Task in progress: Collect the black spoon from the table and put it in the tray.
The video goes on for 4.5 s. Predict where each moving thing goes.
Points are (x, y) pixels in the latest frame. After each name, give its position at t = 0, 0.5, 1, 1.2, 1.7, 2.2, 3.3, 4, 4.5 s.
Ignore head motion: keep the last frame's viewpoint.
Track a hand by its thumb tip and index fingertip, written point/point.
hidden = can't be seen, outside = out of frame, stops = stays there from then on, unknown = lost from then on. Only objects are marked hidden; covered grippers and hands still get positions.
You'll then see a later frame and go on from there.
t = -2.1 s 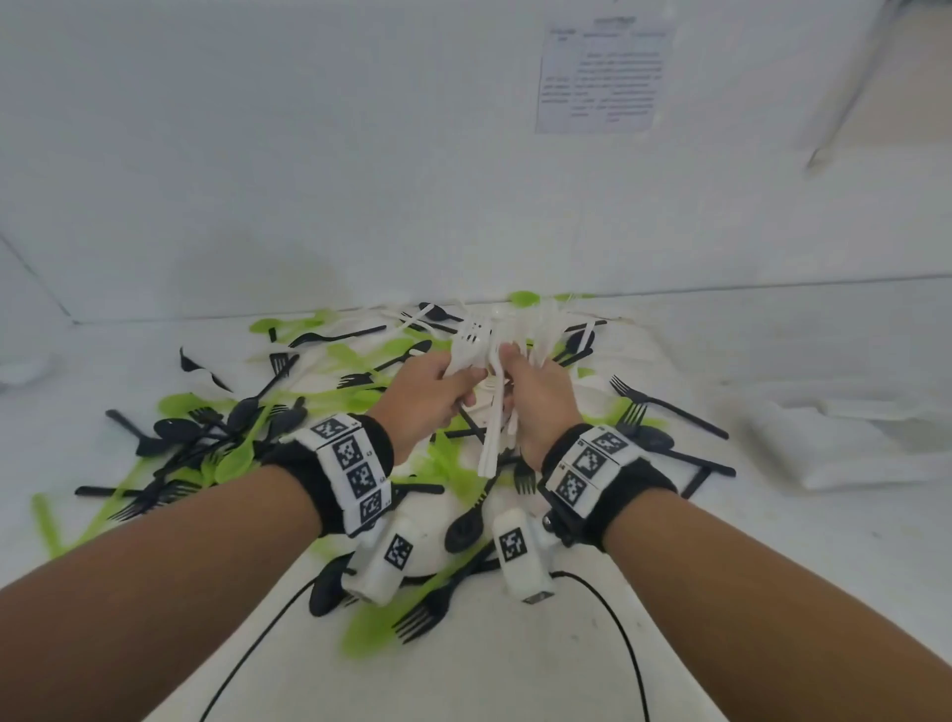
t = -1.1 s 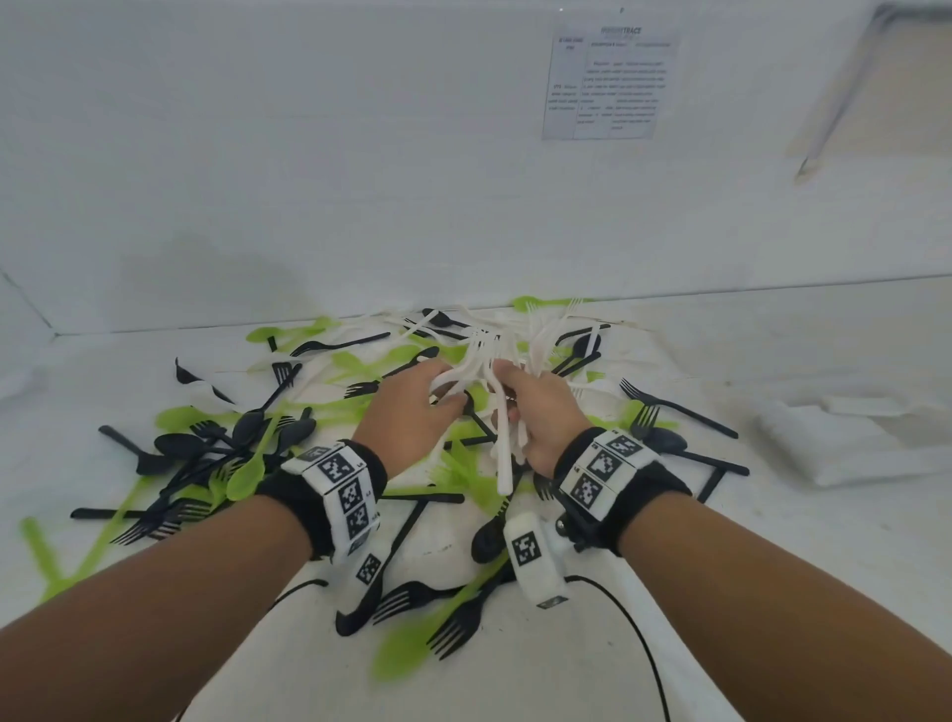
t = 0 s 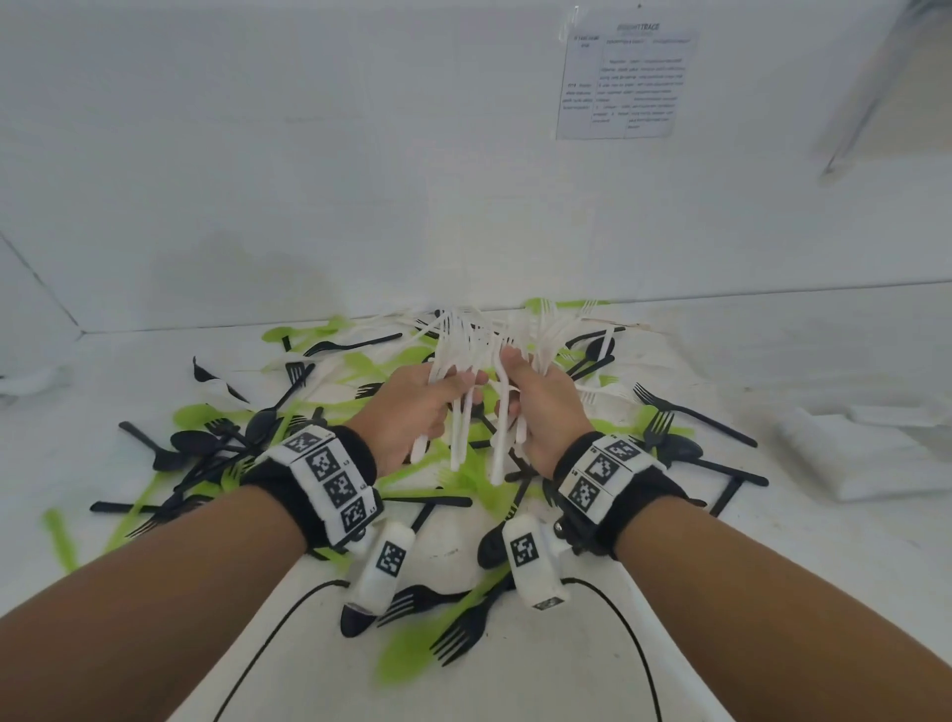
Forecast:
bunch of white plastic forks: (455, 380) (437, 368) (459, 374) (453, 361) (468, 385) (452, 392) (442, 340) (437, 366) (424, 381)
bunch of white plastic forks: (515, 380) (529, 378) (498, 375) (531, 374) (501, 377) (505, 376) (483, 360) (470, 396) (475, 379)
left hand: (466, 373)/(480, 383) (465, 376)/(461, 402) (489, 384)/(485, 387) (440, 366)/(449, 387) (476, 396)/(491, 388) (469, 385)/(486, 382) (466, 323)/(458, 342) (453, 355)/(449, 365) (446, 334)/(437, 360)
right hand: (506, 346)/(494, 366) (533, 340)/(518, 353) (501, 348)/(487, 364) (524, 340)/(512, 354) (489, 344)/(477, 358) (478, 356)/(468, 378) (469, 359)/(459, 359) (451, 369)/(433, 397) (452, 369)/(453, 377)

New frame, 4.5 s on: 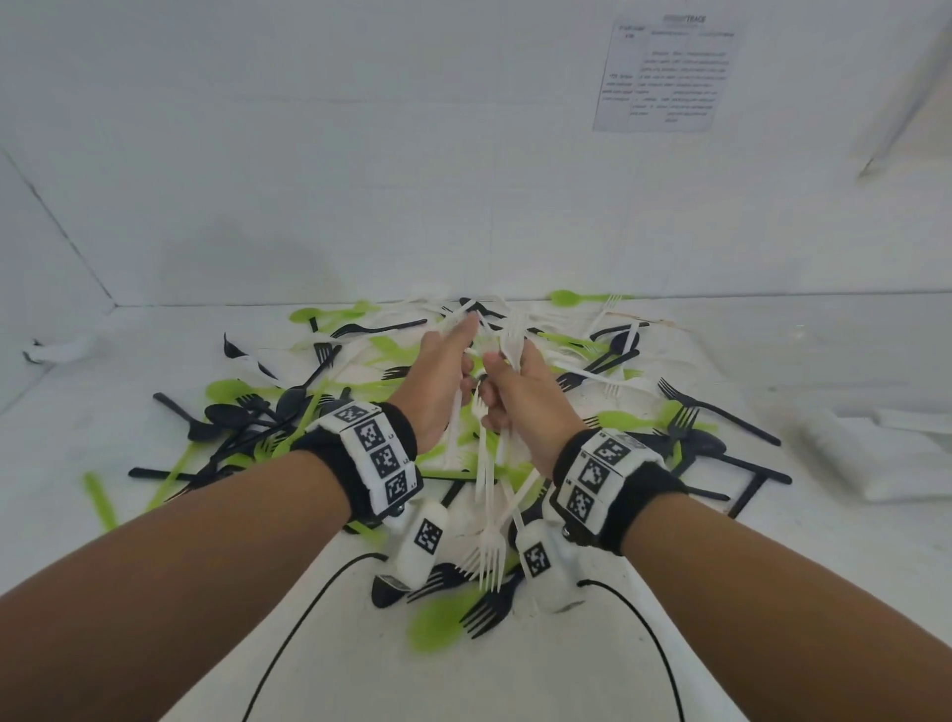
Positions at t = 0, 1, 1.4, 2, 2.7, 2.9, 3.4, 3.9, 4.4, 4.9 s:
bunch of white plastic forks: (457, 365) (446, 400) (442, 377) (512, 544) (497, 444) (453, 412) (411, 379) (435, 370) (448, 385) (433, 365)
bunch of white plastic forks: (509, 365) (476, 409) (503, 410) (541, 412) (539, 368) (551, 374) (523, 361) (497, 367) (519, 384) (530, 385)
left hand: (482, 319)/(470, 344) (445, 354)/(439, 353) (462, 390)/(443, 367) (501, 543)/(530, 522) (506, 462)/(505, 444) (475, 429)/(457, 425) (439, 345)/(436, 353) (468, 348)/(462, 351) (493, 374)/(484, 379) (482, 345)/(452, 362)
right hand: (487, 353)/(487, 361) (460, 400)/(474, 351) (507, 518)/(481, 531) (542, 405)/(541, 395) (529, 372)/(547, 384) (544, 390)/(556, 381) (521, 371)/(519, 353) (485, 356)/(476, 357) (517, 342)/(506, 361) (541, 342)/(528, 356)

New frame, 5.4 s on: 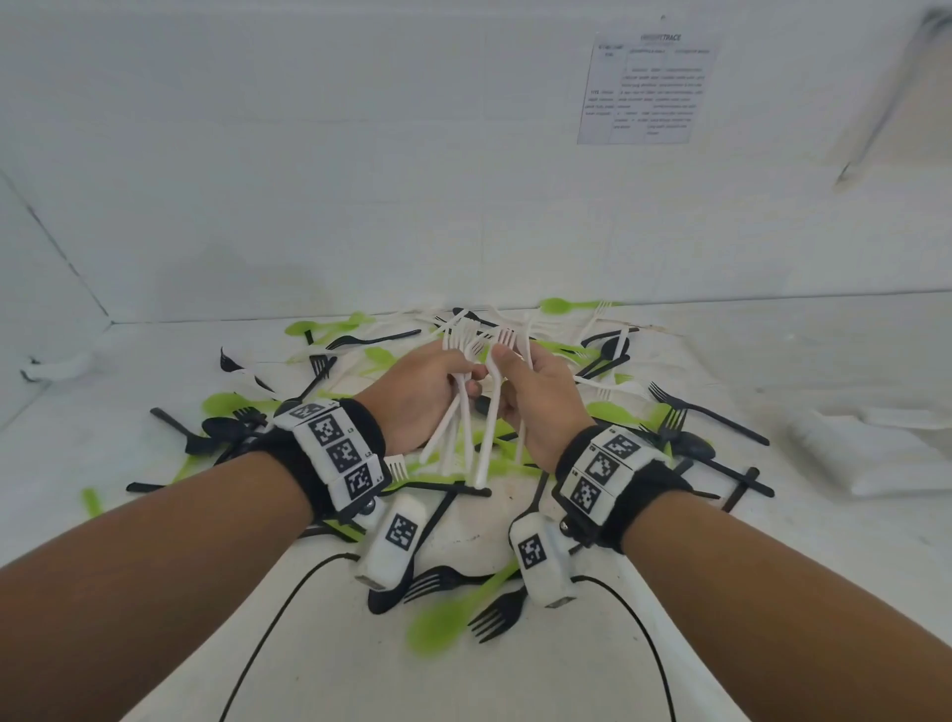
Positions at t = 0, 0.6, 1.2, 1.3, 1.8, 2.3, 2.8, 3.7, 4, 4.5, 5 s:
bunch of white plastic forks: (457, 390) (431, 383) (476, 385) (474, 386) (475, 383) (454, 400) (438, 399) (658, 362) (836, 369) outside outside
bunch of white plastic forks: (500, 390) (527, 388) (495, 385) (487, 386) hidden hidden hidden hidden hidden hidden hidden
left hand: (476, 372)/(487, 366) (450, 354)/(447, 341) (495, 365)/(488, 348) (493, 365)/(485, 352) (492, 367)/(483, 339) (474, 398)/(486, 354) (450, 408)/(475, 362) (646, 382)/(628, 383) (840, 383)/(809, 382) (951, 431)/(928, 418) outside/(939, 434)
right hand: (495, 347)/(483, 355) (531, 335)/(513, 333) (483, 349)/(463, 347) (479, 352)/(462, 359) (482, 328)/(451, 339) (477, 368)/(457, 390) (462, 397)/(445, 353) (716, 364)/(702, 342) (892, 370)/(865, 350) outside outside

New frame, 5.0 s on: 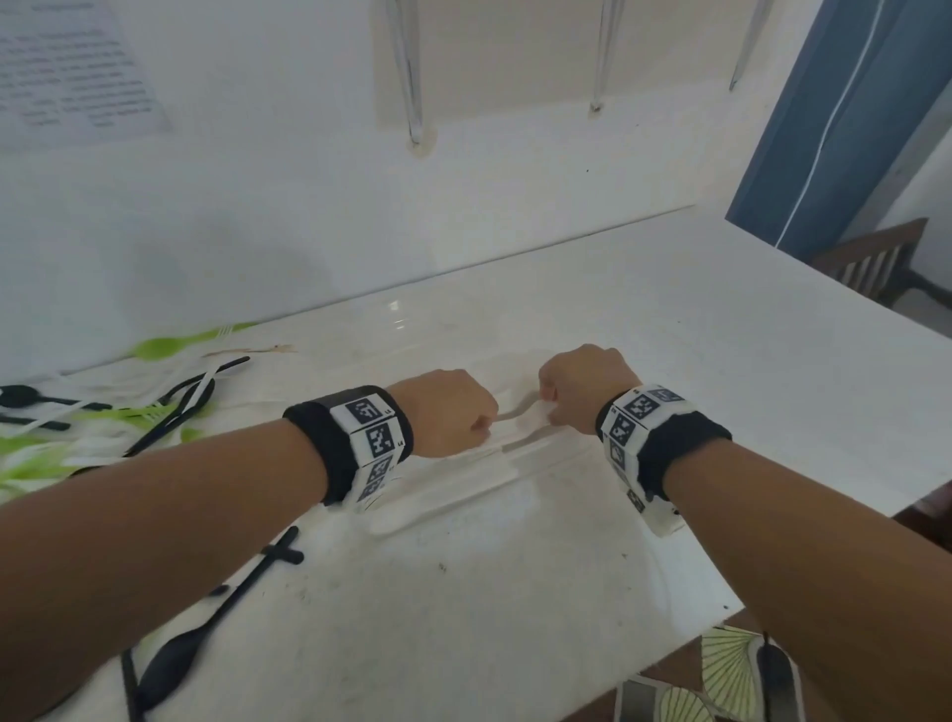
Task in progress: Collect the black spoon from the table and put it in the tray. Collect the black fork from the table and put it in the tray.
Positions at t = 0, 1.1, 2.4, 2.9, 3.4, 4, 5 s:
left hand: (484, 429)/(473, 432) (463, 410)/(474, 419) outside outside outside outside outside
right hand: (555, 403)/(546, 395) (550, 382)/(542, 380) outside outside outside outside outside

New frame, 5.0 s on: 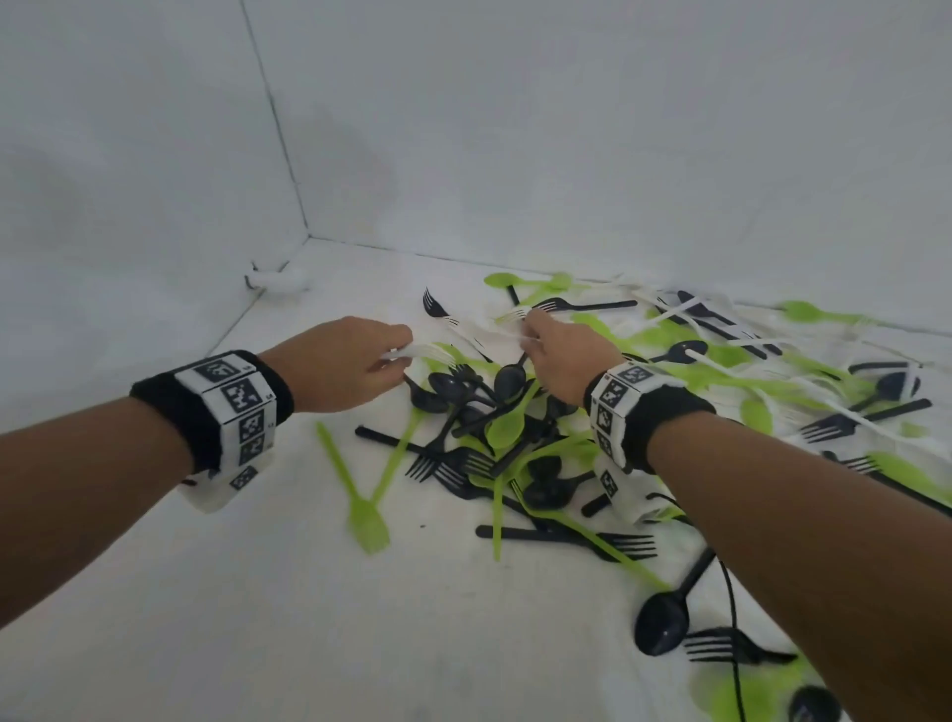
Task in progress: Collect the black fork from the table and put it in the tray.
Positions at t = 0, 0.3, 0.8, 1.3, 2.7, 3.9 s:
handful of white plastic cutlery: (412, 353) (421, 343) (456, 295) (413, 276) (536, 301) (527, 271)
handful of white plastic cutlery: (518, 322) (510, 326) (490, 358) hidden (605, 309) (616, 324)
left hand: (406, 360)/(384, 367) (435, 350)/(395, 357) (479, 315)/(466, 330) (424, 280)/(425, 293) (531, 321)/(518, 314) (545, 290)/(527, 290)
right hand: (528, 338)/(533, 342) (529, 327)/(522, 348) (490, 327)/(478, 340) (498, 304)/(498, 319) (596, 330)/(611, 347) (603, 340)/(627, 351)

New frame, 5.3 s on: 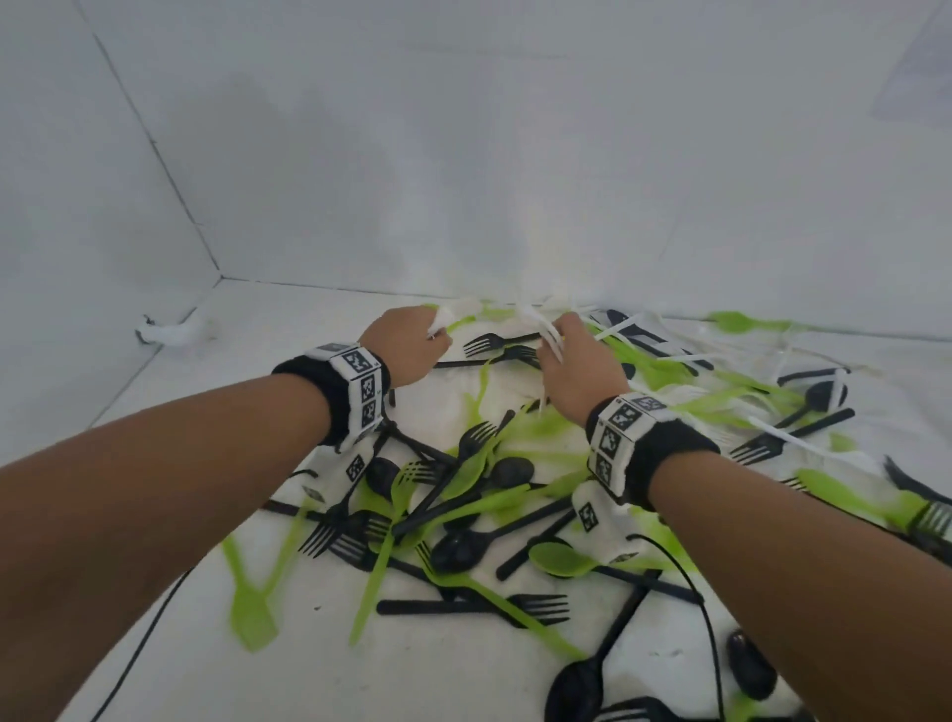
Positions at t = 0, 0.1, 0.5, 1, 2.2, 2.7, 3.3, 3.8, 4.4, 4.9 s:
handful of white plastic cutlery: (443, 319) (467, 329) (489, 339) (478, 337) (506, 312) (525, 316) (510, 313) (502, 321) (434, 301) (395, 319)
handful of white plastic cutlery: (546, 330) (553, 328) (573, 335) (582, 329) (582, 343) (608, 336) (611, 311) (625, 296) (585, 303) (481, 338)
left hand: (444, 331)/(425, 345) (465, 335)/(449, 346) (487, 369)/(470, 363) (474, 357)/(470, 344) (497, 324)/(478, 326) (517, 328)/(506, 325) (500, 323)/(485, 326) (512, 333)/(499, 336) (449, 317)/(446, 322) (412, 332)/(401, 346)
right hand: (544, 343)/(551, 341) (563, 352)/(574, 338) (586, 355)/(590, 343) (606, 363)/(601, 357) (595, 369)/(599, 371) (619, 349)/(626, 353) (623, 333)/(629, 341) (627, 317)/(642, 321) (580, 321)/(597, 326) (496, 351)/(496, 344)

